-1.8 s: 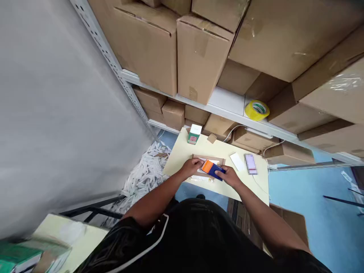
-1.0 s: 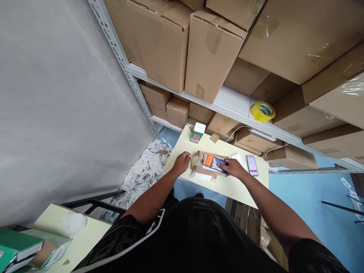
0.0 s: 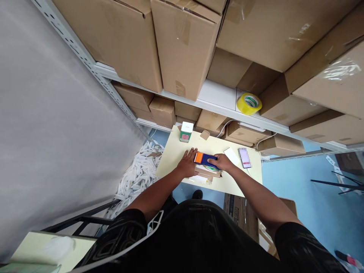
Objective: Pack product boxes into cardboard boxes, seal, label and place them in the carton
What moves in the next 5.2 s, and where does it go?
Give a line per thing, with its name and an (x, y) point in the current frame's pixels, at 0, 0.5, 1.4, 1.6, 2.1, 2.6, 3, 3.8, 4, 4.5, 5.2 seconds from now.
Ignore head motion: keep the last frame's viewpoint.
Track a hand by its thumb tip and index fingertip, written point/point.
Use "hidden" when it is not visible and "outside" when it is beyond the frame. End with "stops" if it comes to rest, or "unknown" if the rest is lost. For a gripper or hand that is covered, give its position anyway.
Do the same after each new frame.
orange and blue tape dispenser: (205, 160) (226, 165) (232, 183) (235, 174) stops
left hand: (199, 174)/(201, 155) (198, 172)/(199, 152) (199, 173)/(200, 152) (199, 166)/(199, 153) (196, 163)/(195, 159) (193, 176)/(190, 165) (196, 161)/(194, 159) (191, 169)/(189, 163) (191, 177)/(192, 162) (188, 167)/(190, 166) (181, 175)/(182, 168)
right hand: (207, 161)/(211, 162) (227, 165)/(232, 168) (232, 174)/(235, 182) (237, 178)/(235, 183) (222, 171)/(220, 169) (216, 183)/(217, 172) (224, 161)/(218, 166) (221, 177)/(220, 175) (215, 181)/(216, 174) (222, 174)/(219, 173) (219, 175)/(217, 182)

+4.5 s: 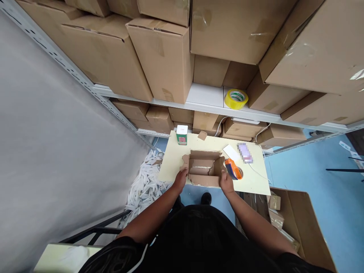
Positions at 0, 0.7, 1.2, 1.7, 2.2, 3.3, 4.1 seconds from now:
small cardboard shipping box: (204, 168) (198, 171) (197, 182) (161, 272) outside outside outside
left hand: (187, 168)/(190, 166) (178, 175)/(181, 169) (178, 201)/(179, 192) outside outside outside unknown
right hand: (221, 171)/(219, 170) (217, 171)/(216, 178) (213, 171)/(213, 175) (179, 225)/(185, 224) outside outside outside

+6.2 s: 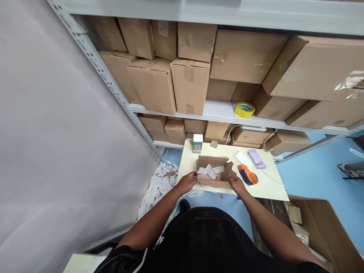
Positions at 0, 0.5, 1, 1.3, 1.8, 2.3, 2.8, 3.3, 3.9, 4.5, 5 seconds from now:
small cardboard shipping box: (214, 172) (215, 161) (215, 161) (215, 161) (215, 161) (215, 161) (215, 161) (216, 160) (213, 176) outside outside
green and white product box: (197, 143) (198, 140) (191, 138) (205, 147) (215, 163) (213, 166) (212, 165) (214, 165) (207, 178) outside outside
bunch of white paper filler: (210, 171) (214, 158) (214, 158) (214, 158) (214, 158) (214, 158) (214, 158) (218, 157) (211, 170) outside outside
left hand: (196, 181)/(199, 176) (203, 140)/(196, 136) (191, 132)/(185, 130) (194, 140)/(189, 140) (204, 157)/(201, 156) (203, 164)/(201, 163) (198, 168)/(194, 164) (203, 165)/(202, 165) (201, 197)/(196, 189) outside unknown
right hand: (229, 176)/(227, 178) (230, 171)/(231, 168) (244, 171)/(242, 172) (231, 154)/(228, 156) (231, 161)/(231, 161) (226, 165)/(228, 165) (231, 173)/(231, 175) (227, 167)/(226, 167) (223, 169)/(221, 169) (170, 264)/(171, 253) outside

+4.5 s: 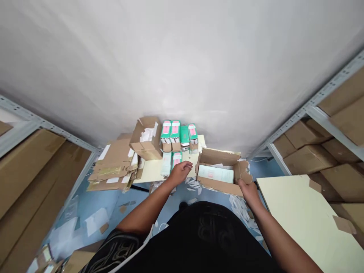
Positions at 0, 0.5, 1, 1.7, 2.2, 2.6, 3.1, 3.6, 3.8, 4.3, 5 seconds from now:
small cardboard shipping box: (221, 171) (177, 164) (160, 159) (145, 156) (147, 157) (175, 164) (265, 209) (319, 212) (321, 208) (319, 215) (320, 215)
green and white product box: (216, 174) (179, 170) (165, 167) (153, 165) (157, 167) (182, 170) (253, 202) (292, 214) (295, 212) (295, 212) hidden
bunch of white paper filler: (219, 166) (172, 157) (155, 149) (136, 150) hidden hidden hidden hidden hidden hidden hidden
bunch of white paper filler: hidden hidden (150, 136) (146, 134) (157, 147) (169, 161) (252, 198) (305, 207) (310, 204) hidden hidden
left hand: (191, 167)/(193, 166) (147, 137)/(149, 135) (149, 145)/(149, 136) (140, 133)/(145, 131) (125, 148)/(135, 139) (158, 151)/(165, 141) (251, 185)/(257, 175) (303, 188)/(310, 187) (304, 189)/(316, 187) (309, 194)/(317, 197) (315, 201)/(318, 200)
right hand: (238, 179)/(236, 179) (194, 167)/(195, 168) (178, 159)/(178, 162) (158, 162)/(159, 166) (157, 165)/(159, 168) (193, 180)/(192, 185) (277, 231)/(285, 226) (339, 249)/(349, 244) (331, 235)/(350, 237) (337, 249)/(341, 241) (337, 237)/(348, 241)

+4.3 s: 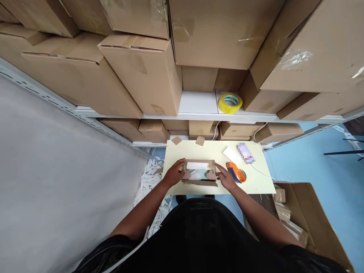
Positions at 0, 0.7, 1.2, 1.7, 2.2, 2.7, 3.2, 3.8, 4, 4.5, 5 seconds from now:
orange and blue tape dispenser: (236, 173) (236, 173) (235, 170) (209, 169) (198, 169) (202, 169) (201, 168) (237, 172) (227, 173) (227, 170) (230, 170)
left hand: (185, 170)/(188, 163) (190, 168)/(190, 164) (193, 172)/(196, 172) (191, 165)/(195, 168) (187, 164)/(188, 170) (179, 167)/(180, 172) (196, 181)/(192, 163) (196, 180)/(192, 162) (196, 180)/(192, 162) (188, 180)/(178, 165) (188, 177)/(187, 177)
right hand: (218, 174)/(214, 164) (212, 168)/(214, 159) (233, 175)/(236, 176) (216, 170)/(218, 174) (197, 166)/(204, 170) (200, 165)/(208, 167) (200, 165)/(207, 166) (234, 168)/(244, 174) (221, 167)/(231, 172) (227, 174)/(228, 174) (215, 172)/(216, 172)

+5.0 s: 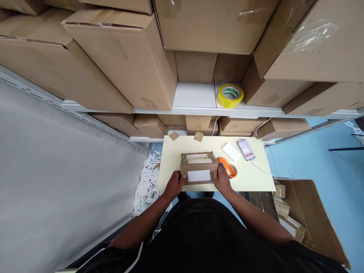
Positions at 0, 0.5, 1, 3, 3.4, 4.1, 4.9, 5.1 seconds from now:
orange and blue tape dispenser: (228, 168) (225, 166) (226, 170) (212, 188) (211, 164) (208, 190) (219, 178) (213, 183)
small cardboard shipping box: (199, 168) (200, 163) (200, 162) (198, 162) (194, 164) (196, 160) (193, 163) (194, 163)
left hand: (184, 175)/(183, 174) (185, 165)/(184, 168) (216, 161)/(216, 158) (192, 174)/(197, 155) (192, 187)/(196, 165) (204, 177)/(202, 159) (198, 177)/(198, 161) (202, 176)/(199, 159)
right hand: (212, 170)/(213, 169) (222, 167)/(226, 167) (230, 179)/(228, 178) (216, 182)/(209, 185) (215, 159)/(209, 164) (213, 184)/(205, 187) (221, 171)/(216, 176) (218, 177)/(211, 182)

